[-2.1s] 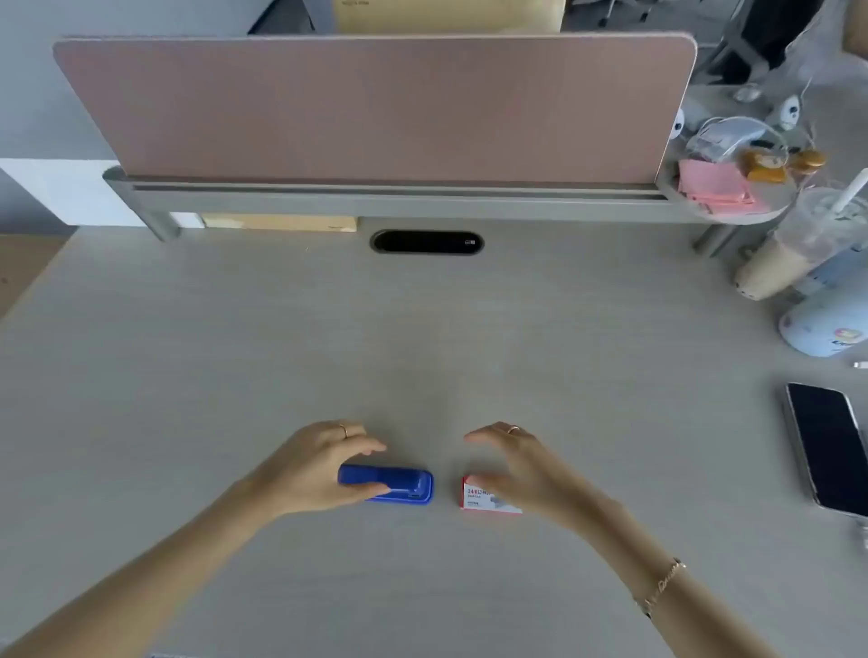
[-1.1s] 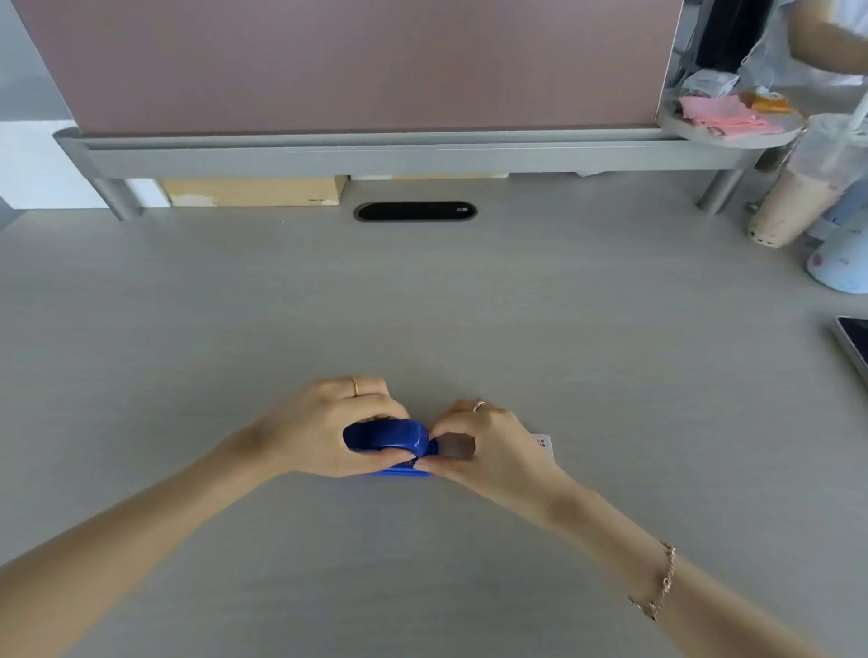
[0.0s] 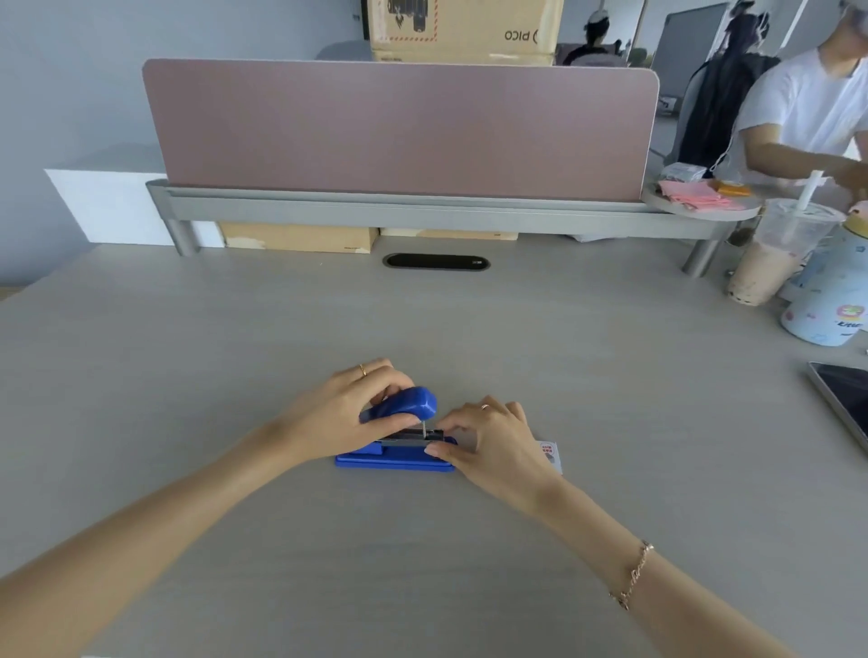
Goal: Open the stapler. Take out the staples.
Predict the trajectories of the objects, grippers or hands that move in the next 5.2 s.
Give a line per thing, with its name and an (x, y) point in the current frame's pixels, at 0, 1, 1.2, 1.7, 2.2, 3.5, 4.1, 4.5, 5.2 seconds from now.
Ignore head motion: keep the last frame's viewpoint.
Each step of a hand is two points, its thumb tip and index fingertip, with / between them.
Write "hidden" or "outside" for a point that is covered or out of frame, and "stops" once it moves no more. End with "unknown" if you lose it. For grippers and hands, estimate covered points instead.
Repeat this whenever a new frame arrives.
blue stapler: (396, 437) (365, 439) (358, 444) (359, 444) (314, 439) stops
red and white staple box: (548, 456) (548, 456) (548, 456) (534, 458) (521, 461) (535, 461) stops
left hand: (416, 412)/(411, 393) (262, 414)/(267, 398) (258, 447)/(263, 418) (275, 464)/(284, 420) (465, 462)/(469, 415) (485, 470)/(476, 443) (495, 464)/(492, 440) (497, 466)/(492, 448) (487, 419)/(481, 422)
right hand: (426, 436)/(431, 426) (428, 436)/(434, 426) (428, 438)/(434, 429) (434, 442)/(438, 418) (529, 462)/(530, 423) (558, 478)/(555, 439) stops

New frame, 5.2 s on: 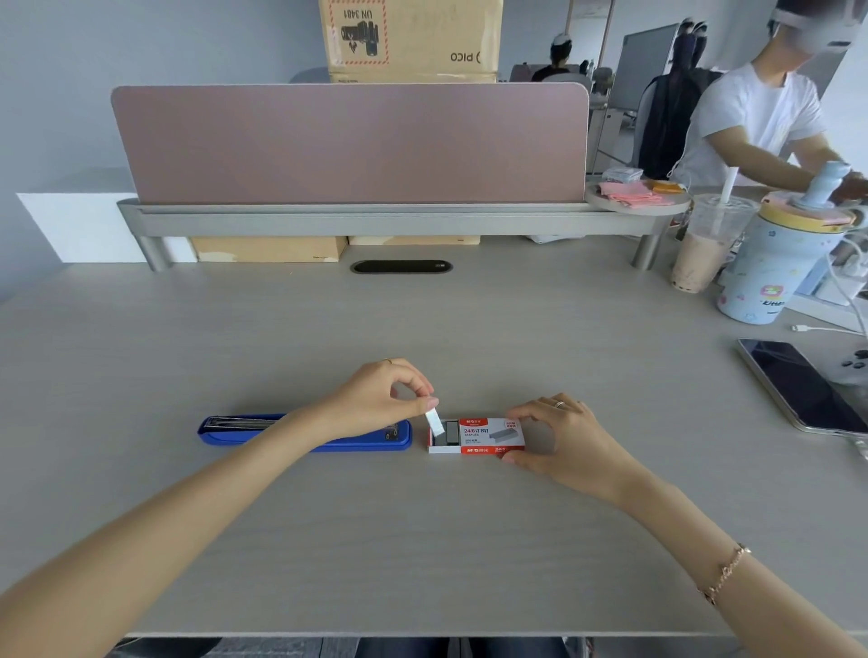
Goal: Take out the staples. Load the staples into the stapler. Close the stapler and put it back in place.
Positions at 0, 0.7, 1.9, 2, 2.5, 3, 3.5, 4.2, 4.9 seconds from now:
blue stapler: (325, 438) (325, 438) (325, 438) (325, 438) (338, 432) (319, 430) (320, 426) (339, 418) (357, 421)
silver strip of staples: (434, 421) (396, 404) (381, 420) (381, 416) (378, 417) (378, 417) (378, 417) (378, 417) hidden
left hand: (436, 399)/(431, 403) (388, 379)/(389, 394) (375, 419)/(375, 410) (373, 420)/(375, 410) (333, 438)/(333, 411) (234, 453)/(241, 423) (230, 410)/(232, 387) (322, 384)/(320, 366) (365, 419)/(368, 394)
right hand: (502, 454)/(504, 413) (409, 415)/(413, 404) (389, 412)/(390, 409) (389, 416)/(390, 411) (393, 431)/(398, 421) (389, 442)/(395, 410) (388, 442)/(396, 420) stops

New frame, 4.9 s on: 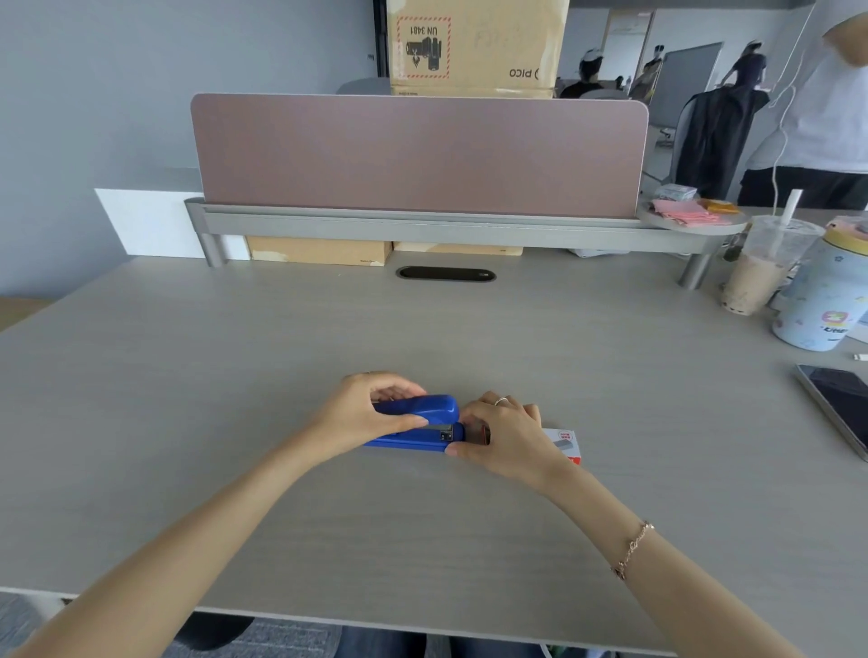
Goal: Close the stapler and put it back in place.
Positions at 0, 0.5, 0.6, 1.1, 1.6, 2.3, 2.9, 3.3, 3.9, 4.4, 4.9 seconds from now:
blue stapler: (415, 422) (410, 422) (410, 423) (413, 426) (412, 424) (411, 424) (422, 398) (454, 335) (470, 280) stops
left hand: (424, 420)/(426, 396) (400, 426)/(407, 401) (400, 427)/(410, 403) (404, 429)/(416, 407) (400, 430)/(410, 404) (392, 432)/(398, 412) (401, 409)/(409, 389) (437, 347)/(444, 328) (458, 288)/(462, 276) stops
right hand: (446, 444)/(455, 429) (439, 413)/(439, 389) (441, 413)/(440, 392) (444, 422)/(444, 407) (443, 419)/(442, 398) (441, 450)/(456, 436) (454, 416)/(464, 402) (483, 352)/(487, 340) (495, 293)/(494, 287) (489, 289)/(495, 288) (488, 291)/(489, 284)

